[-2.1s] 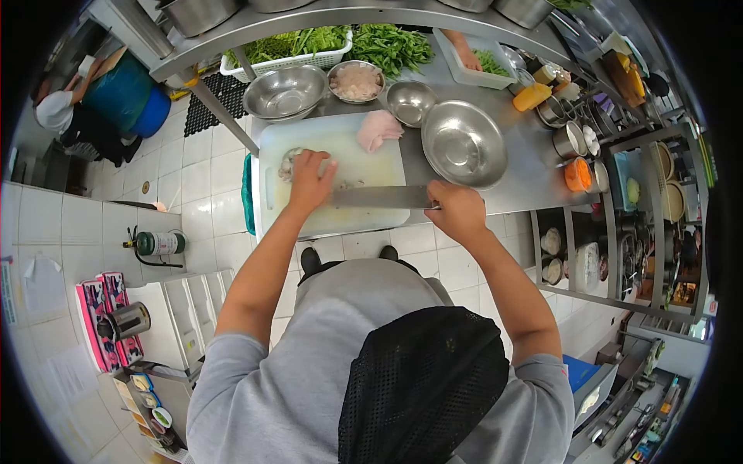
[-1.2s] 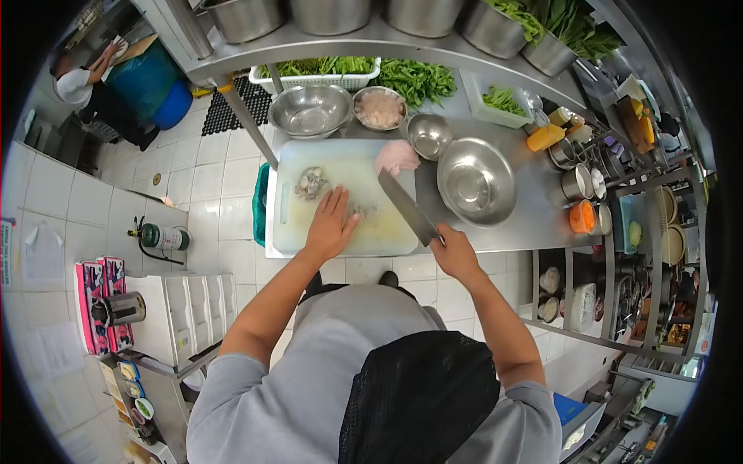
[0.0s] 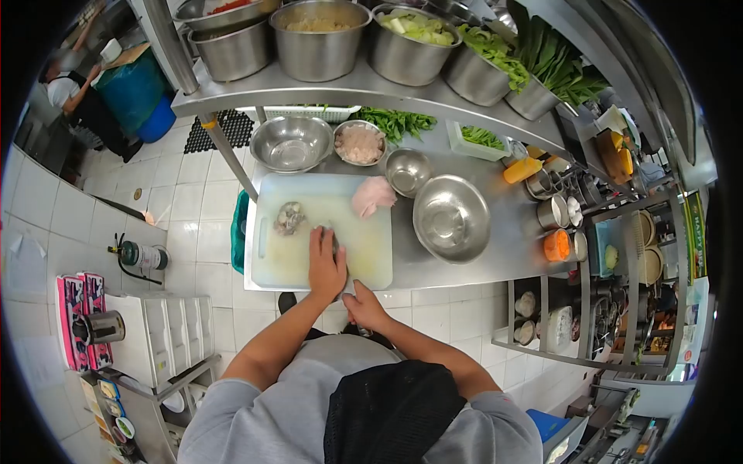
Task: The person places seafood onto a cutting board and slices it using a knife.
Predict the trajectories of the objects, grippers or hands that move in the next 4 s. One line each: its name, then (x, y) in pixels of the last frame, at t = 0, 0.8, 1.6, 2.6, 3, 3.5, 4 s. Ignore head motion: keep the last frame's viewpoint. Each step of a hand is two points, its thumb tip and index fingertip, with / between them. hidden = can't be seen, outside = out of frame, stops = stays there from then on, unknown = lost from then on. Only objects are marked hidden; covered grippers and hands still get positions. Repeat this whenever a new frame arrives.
steel cleaver: (345, 276) (385, 262) (389, 267) (370, 238) stops
handful of chopped grey shrimp: (334, 242) (321, 194) hidden hidden hidden hidden hidden
left hand: (341, 246)/(329, 228) (310, 171)/(317, 175) (375, 123)/(366, 121) (295, 212)/(290, 198) (299, 207)/(305, 198) (301, 231)/(303, 212) (313, 234)/(315, 215)
right hand: (345, 290)/(349, 289) (408, 292)/(412, 287) (410, 302)/(413, 297) (388, 273)/(393, 264) stops

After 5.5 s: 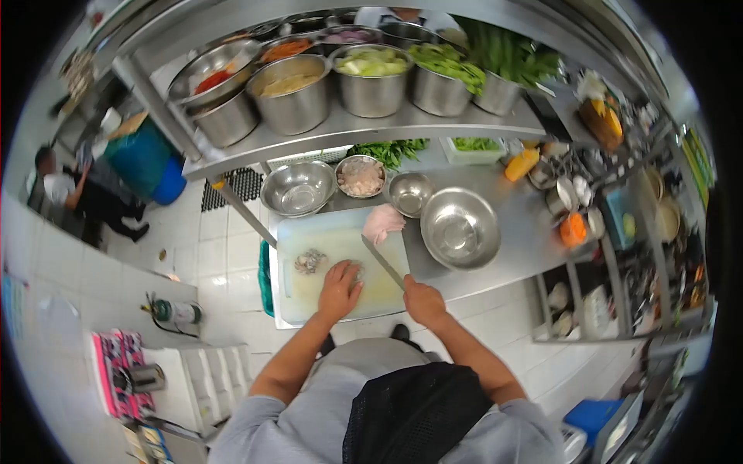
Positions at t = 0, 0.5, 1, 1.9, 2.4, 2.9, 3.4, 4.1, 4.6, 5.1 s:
steel cleaver: (383, 262) (396, 273) (398, 273) (398, 273) (394, 271) (393, 272) (395, 280) (392, 272) (398, 280) (389, 285)
left hand: (360, 282)/(358, 264) (366, 272)/(359, 265) (367, 275)/(353, 269) (368, 280)/(360, 268) (371, 279)/(368, 261) (363, 281)/(367, 261) (384, 245)/(389, 215) (366, 288)/(361, 263) (361, 283)/(358, 257) (370, 293)/(364, 266)
right hand: (408, 291)/(410, 283) (420, 302)/(421, 295) (424, 295)/(427, 286) (424, 297)/(426, 286) (423, 298)/(424, 289) (417, 299)/(418, 291) (410, 303)/(416, 296) (410, 299)/(417, 290) (414, 300)/(421, 303) (400, 305)/(405, 306)

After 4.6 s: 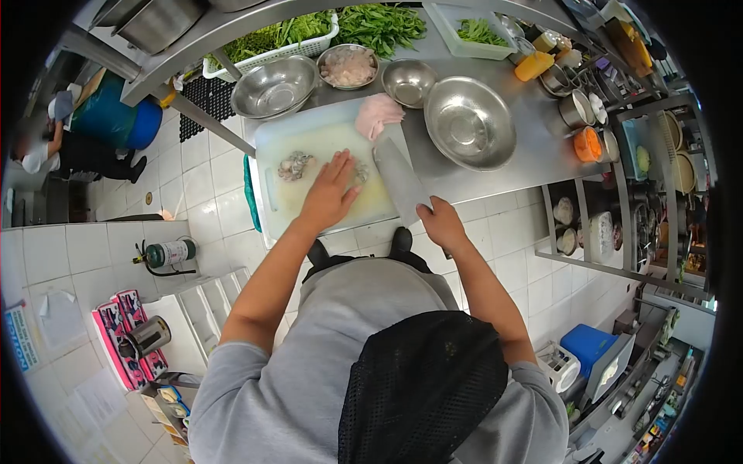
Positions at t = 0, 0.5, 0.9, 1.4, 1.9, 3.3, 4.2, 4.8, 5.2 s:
steel cleaver: (401, 180) (389, 185) (385, 180) (372, 177) (375, 190) (357, 163) (364, 175) stops
left hand: (357, 185)/(351, 155) (368, 196)/(359, 164) (368, 199)/(359, 166) (368, 199)/(358, 168) (348, 181)/(347, 167) (355, 183)/(357, 173) (356, 184)/(356, 179) stops
right hand: (420, 203)/(428, 206) (403, 208)/(409, 209) (395, 207)/(407, 211) (386, 204)/(399, 207) (395, 214)/(406, 212) (398, 196)/(395, 187) (402, 204)/(400, 195) stops

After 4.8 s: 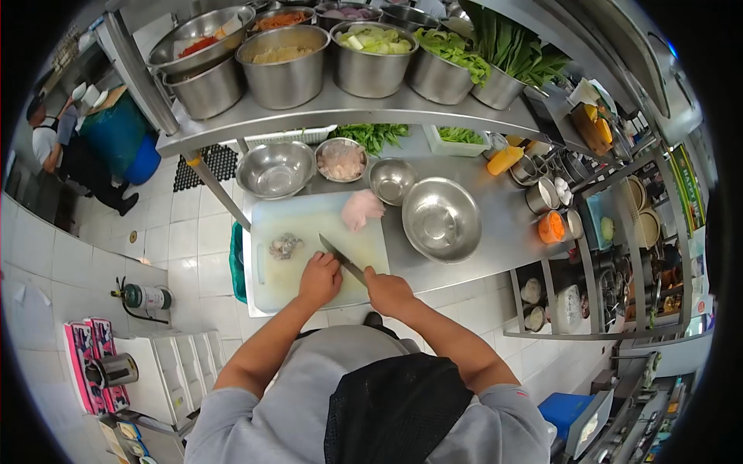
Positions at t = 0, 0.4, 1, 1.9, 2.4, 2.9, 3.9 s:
steel cleaver: (344, 260) (342, 262) (341, 261) (335, 261) (331, 264) (331, 269) (360, 280)
left hand: (335, 270)/(336, 268) (334, 272)/(335, 269) (326, 271)/(327, 266) (325, 275)/(326, 266) (321, 274)/(321, 270) (321, 275)/(322, 272) (353, 261)/(351, 241)
right hand: (376, 288)/(374, 278) (374, 291)/(373, 282) (373, 286)/(370, 278) (369, 286)/(368, 277) (366, 286)/(365, 279) (368, 291)/(365, 283) (392, 288)/(388, 281)

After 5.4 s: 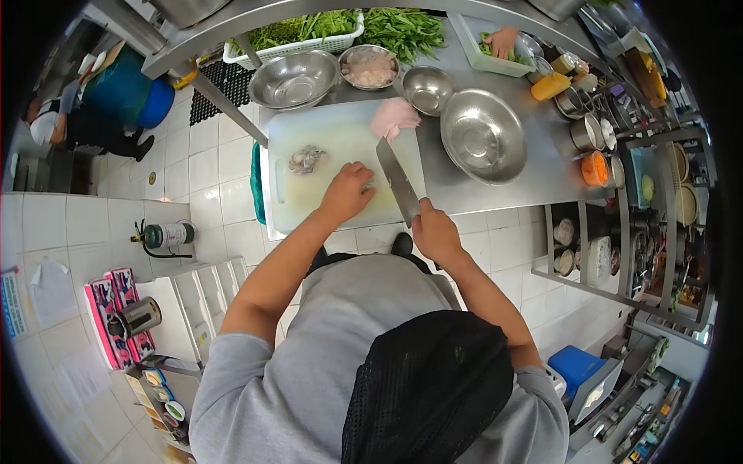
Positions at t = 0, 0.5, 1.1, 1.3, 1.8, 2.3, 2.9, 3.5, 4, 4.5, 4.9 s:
steel cleaver: (397, 180) (400, 170) (390, 188) (379, 185) (378, 191) (377, 192) (372, 187) (365, 183) (363, 184) (381, 186) (365, 179)
left hand: (371, 189)/(373, 173) (358, 189)/(359, 168) (368, 185)/(369, 176) (368, 187)/(369, 183) (364, 189)/(364, 183) (361, 192)/(363, 183) (359, 193)/(362, 184) (357, 195)/(359, 186) stops
right hand: (416, 218)/(424, 213) (417, 210)/(421, 207) (414, 229)/(419, 219) (400, 228)/(406, 217) (401, 232)/(407, 221) (402, 229)/(407, 220) (401, 228)/(404, 218) (393, 221)/(397, 211) (393, 222)/(395, 212) (411, 221)/(416, 211) (395, 210)/(400, 200)

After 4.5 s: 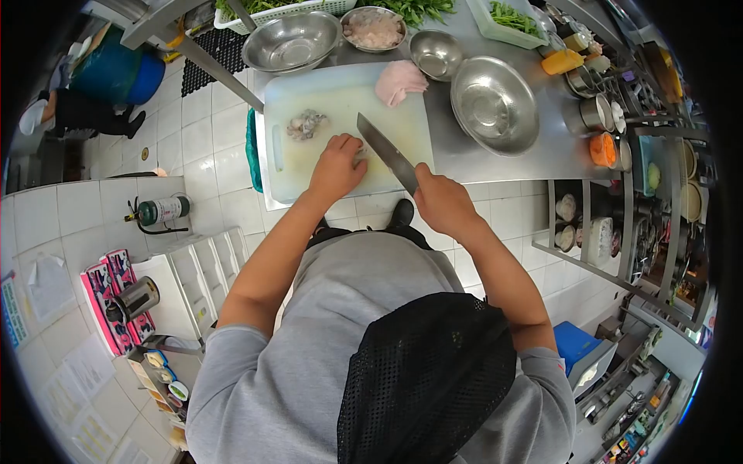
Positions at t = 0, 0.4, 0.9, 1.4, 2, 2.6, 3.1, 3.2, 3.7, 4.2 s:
steel cleaver: (388, 152) (370, 144) (364, 146) (361, 149) (363, 151) (360, 162) (379, 160) (387, 165) (426, 152) (386, 150)
small portion of raw grey shrimp: (359, 154) (361, 154) (366, 145) (371, 144) (371, 144) (371, 144) (371, 144) (373, 145) (369, 151) (367, 146)
left hand: (362, 157)/(361, 146) (357, 159)/(360, 150) (354, 161)/(357, 152) (351, 161)/(355, 153) (346, 163)/(349, 154) (345, 168)/(345, 158) (354, 143)/(352, 128) (379, 144)/(374, 124) (365, 136)/(360, 123) (376, 147)/(355, 126)
right hand: (420, 191)/(425, 179) (402, 178)/(407, 167) (397, 182)/(401, 170) (398, 185)/(399, 177) (398, 184)/(402, 174) (394, 195)/(396, 187) (426, 180)/(421, 170) (425, 178)/(421, 171) (459, 185)/(463, 180) (403, 184)/(410, 188)

